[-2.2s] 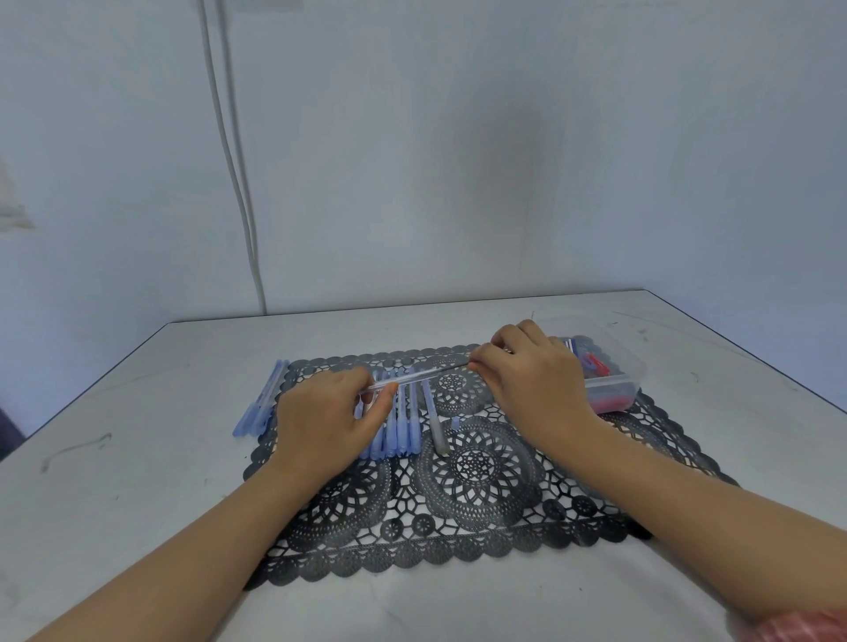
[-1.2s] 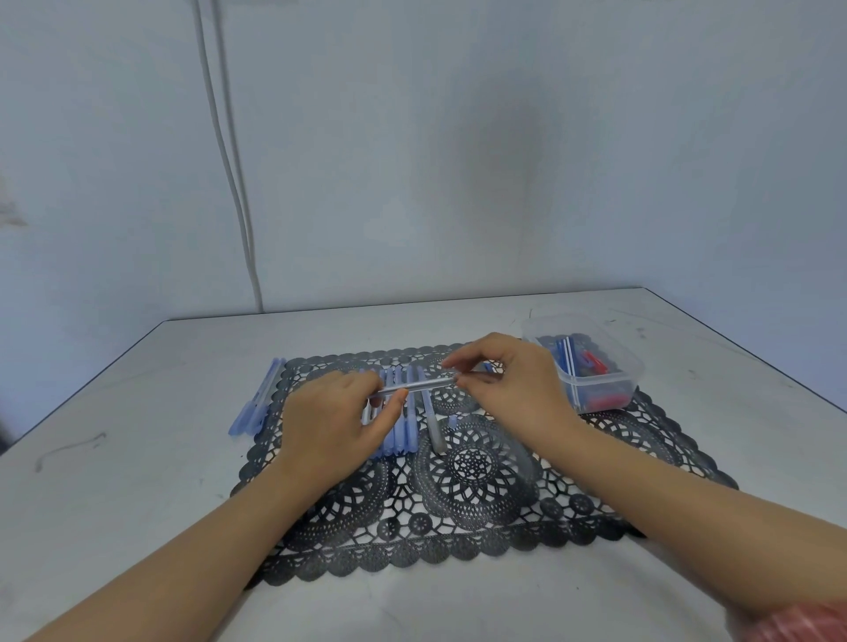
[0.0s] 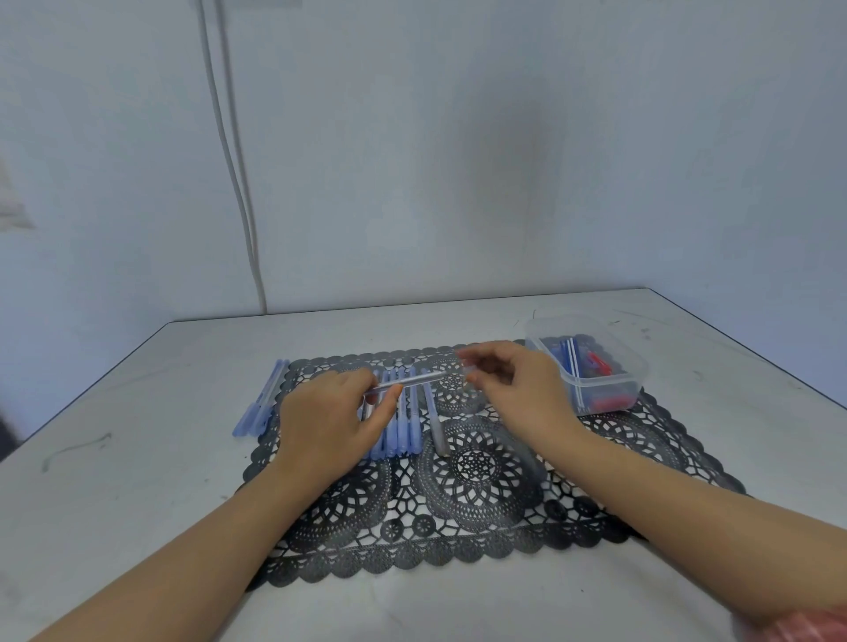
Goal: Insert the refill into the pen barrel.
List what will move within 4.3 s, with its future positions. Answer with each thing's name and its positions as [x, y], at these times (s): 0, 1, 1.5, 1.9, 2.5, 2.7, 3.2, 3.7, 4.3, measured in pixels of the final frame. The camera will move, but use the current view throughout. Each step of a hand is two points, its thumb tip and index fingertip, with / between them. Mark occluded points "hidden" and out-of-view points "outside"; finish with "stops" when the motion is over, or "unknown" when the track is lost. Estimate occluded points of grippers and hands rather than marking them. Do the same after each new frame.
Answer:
translucent pen with dark refill: [394, 383] [400, 385] [399, 384] [399, 385] [411, 394] [404, 389] [404, 386] [408, 388] [399, 365]
small translucent pen tip: [467, 369] [454, 377] [455, 376] [453, 378] [466, 390] [457, 384] [457, 378] [458, 382] [448, 350]
left hand: [395, 381]/[373, 403] [400, 383]/[379, 405] [399, 382]/[379, 404] [398, 382]/[380, 402] [409, 392]/[386, 407] [402, 384]/[382, 400] [401, 383]/[383, 398] [405, 381]/[381, 401] [376, 375]/[377, 370]
right hand: [469, 375]/[455, 353] [457, 378]/[448, 365] [451, 389]/[445, 393] [452, 372]/[452, 395] [459, 363]/[460, 389] [456, 370]/[457, 392] [459, 367]/[460, 394] [457, 366]/[471, 406] [443, 393]/[439, 367]

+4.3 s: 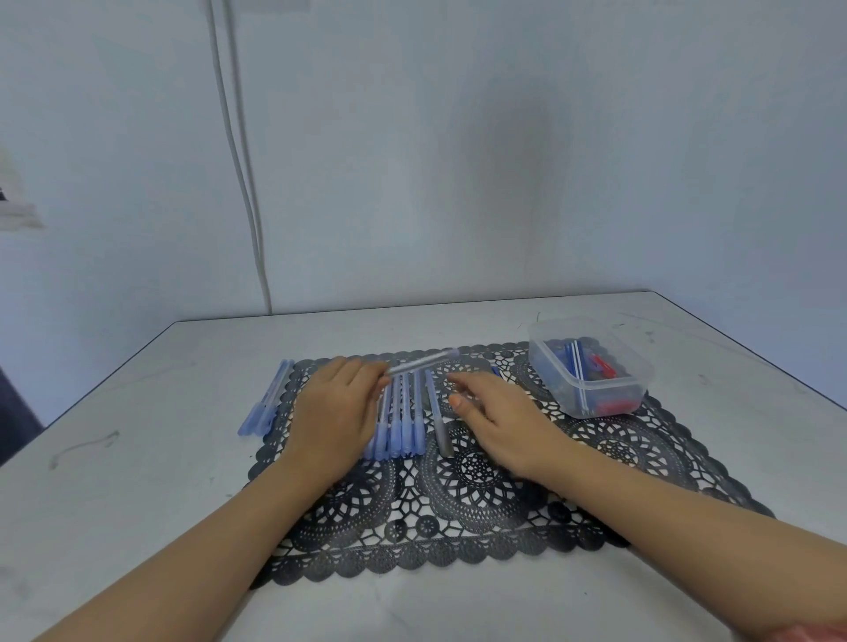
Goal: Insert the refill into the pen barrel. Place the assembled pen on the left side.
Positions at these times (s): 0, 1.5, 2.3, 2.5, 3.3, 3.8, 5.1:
translucent pen with dark refill: [404, 367] [258, 389] hidden hidden hidden hidden hidden
translucent pen with grey cap: [437, 416] [437, 416] [437, 416] [437, 416] [439, 436] [420, 410] [418, 398]
left hand: [381, 376]/[381, 371] [247, 391]/[256, 406] [241, 386]/[250, 403] [250, 372]/[260, 378] [294, 353]/[297, 355] [441, 413]/[428, 399] [404, 387]/[381, 410]
right hand: [447, 394]/[443, 369] [446, 419]/[440, 384] [448, 414]/[439, 383] [447, 404]/[429, 384] [461, 429]/[430, 429] [448, 405]/[439, 388] [460, 385]/[466, 382]

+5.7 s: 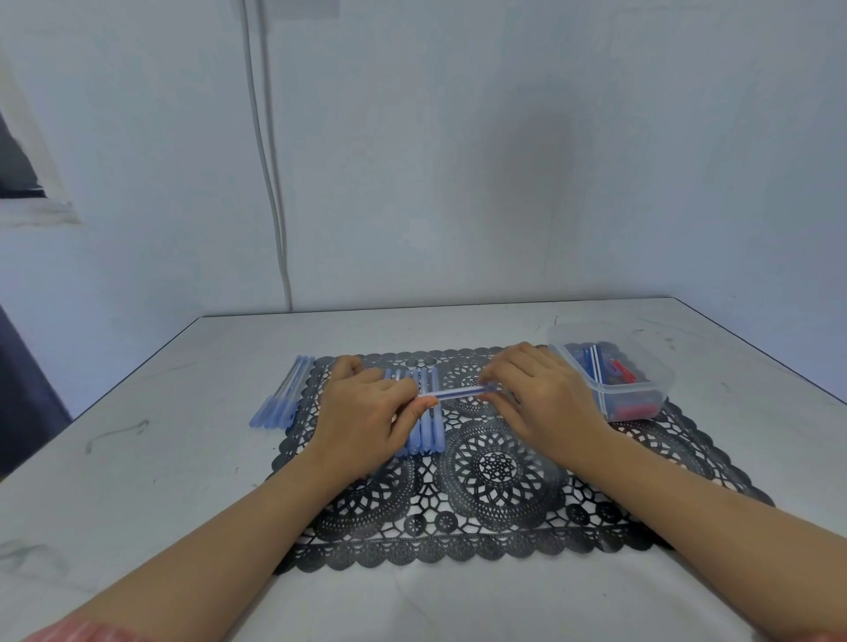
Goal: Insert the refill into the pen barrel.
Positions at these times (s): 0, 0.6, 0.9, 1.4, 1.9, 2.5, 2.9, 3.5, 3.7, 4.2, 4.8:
translucent pen with grey cap: [438, 394] [432, 387] [427, 379] [429, 386] [429, 388] [428, 389] [428, 391] [417, 379] [413, 377] stops
small translucent pen tip: [492, 388] [485, 374] [481, 368] [484, 376] [484, 377] [481, 381] [482, 385] [505, 359] [495, 363] [487, 390] [478, 424]
left hand: [427, 385]/[398, 407] [422, 379]/[394, 400] [415, 375]/[390, 398] [421, 377]/[393, 400] [422, 381]/[393, 403] [420, 380]/[392, 401] [419, 382]/[395, 401] [408, 372]/[384, 398] stops
right hand: [483, 387]/[484, 378] [487, 383]/[472, 374] [483, 392]/[466, 379] [481, 381]/[474, 359] [489, 379]/[482, 370] [495, 387]/[481, 378] [498, 386]/[482, 377] [510, 365]/[484, 326] [505, 377]/[489, 355] [487, 425]/[469, 418] [472, 417]/[463, 409]

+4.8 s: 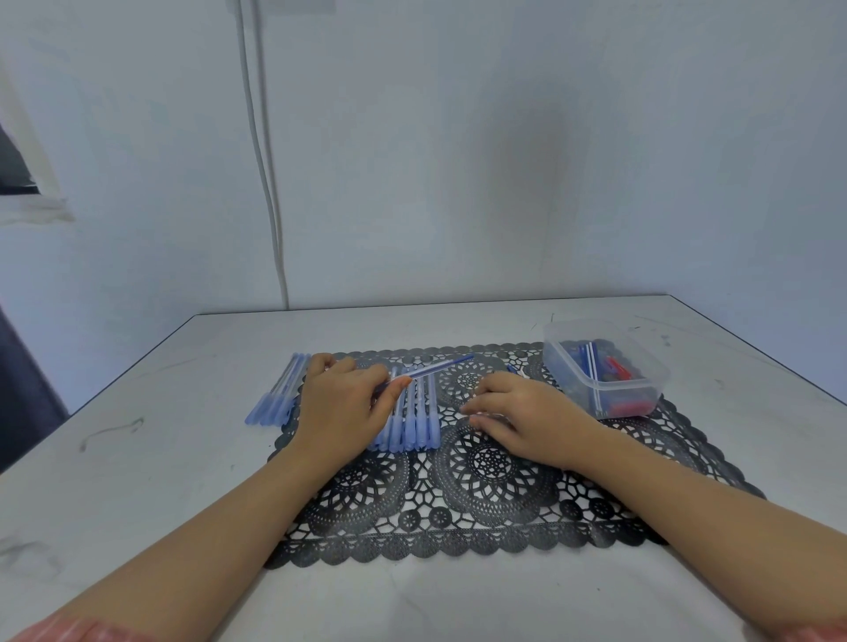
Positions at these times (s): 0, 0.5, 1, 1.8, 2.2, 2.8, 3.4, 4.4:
translucent pen with grey cap: [406, 375] [416, 384] stops
blue ink refill: [434, 365] [434, 380] [451, 379] [499, 361] [529, 398] [513, 397] [524, 396] [550, 409]
left hand: [401, 367]/[374, 397] [413, 375]/[383, 400] stops
right hand: [468, 414]/[459, 406] [484, 396]/[454, 371] [485, 381]/[470, 370] [541, 351]/[520, 349] [528, 385]/[516, 386] [526, 399]/[504, 400] [524, 394]/[507, 389] [594, 359]/[599, 359]

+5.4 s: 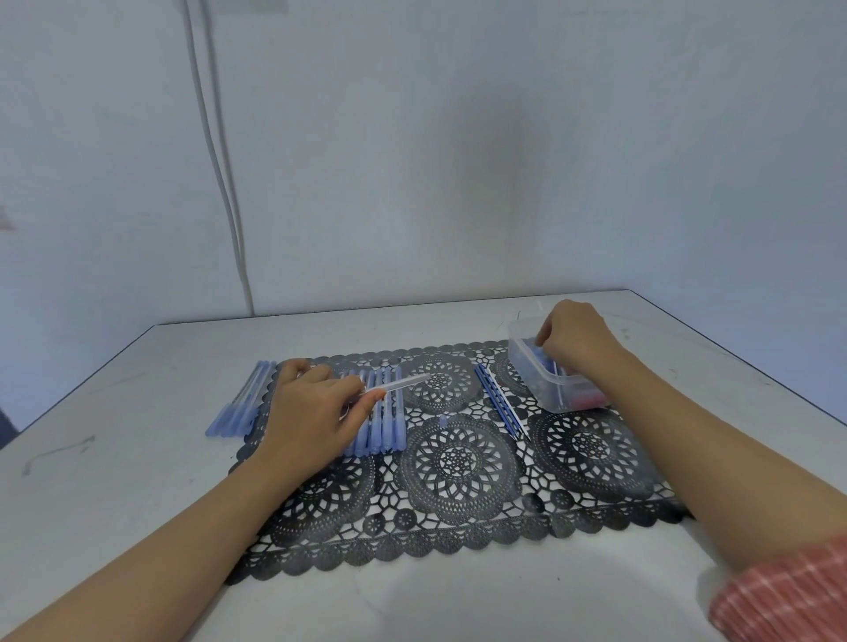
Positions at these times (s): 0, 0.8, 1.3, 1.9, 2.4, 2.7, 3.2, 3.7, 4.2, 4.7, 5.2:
white pen refill: [556, 368] [458, 342] [476, 355] [479, 358] [477, 359] [455, 363] [430, 367] [404, 380] [396, 381] stops
right hand: [555, 344]/[543, 342] [464, 338]/[445, 335] [493, 379]/[422, 347] [491, 372]/[428, 347] [488, 373]/[429, 353] [478, 364]/[440, 353] [453, 359]/[457, 349] [454, 377]/[439, 362] [447, 380]/[421, 362] [440, 392]/[434, 367] [463, 368]/[449, 360]

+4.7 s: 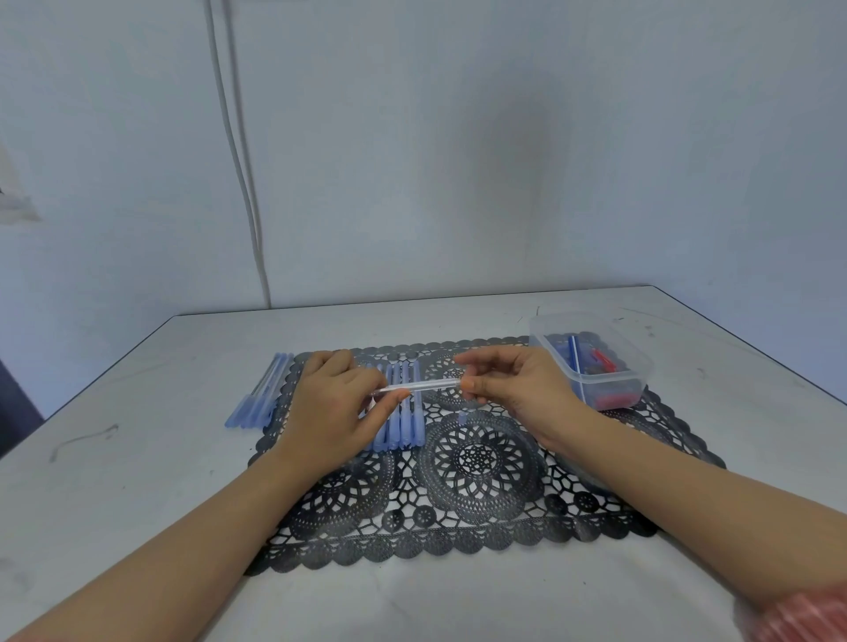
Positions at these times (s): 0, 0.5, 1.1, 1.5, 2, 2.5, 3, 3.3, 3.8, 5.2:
small translucent pen tip: [462, 418] [462, 418] [457, 417] [463, 373] [459, 374] [459, 373] [466, 379] [462, 377] [461, 373] [467, 380]
right hand: [461, 388]/[455, 363] [483, 364]/[470, 355] [453, 412]/[443, 405] [466, 374]/[456, 361] [461, 373]/[450, 359] [462, 368]/[450, 357] [465, 362]/[463, 390] [464, 364]/[460, 380] [465, 363]/[463, 376] [466, 374]/[470, 396]

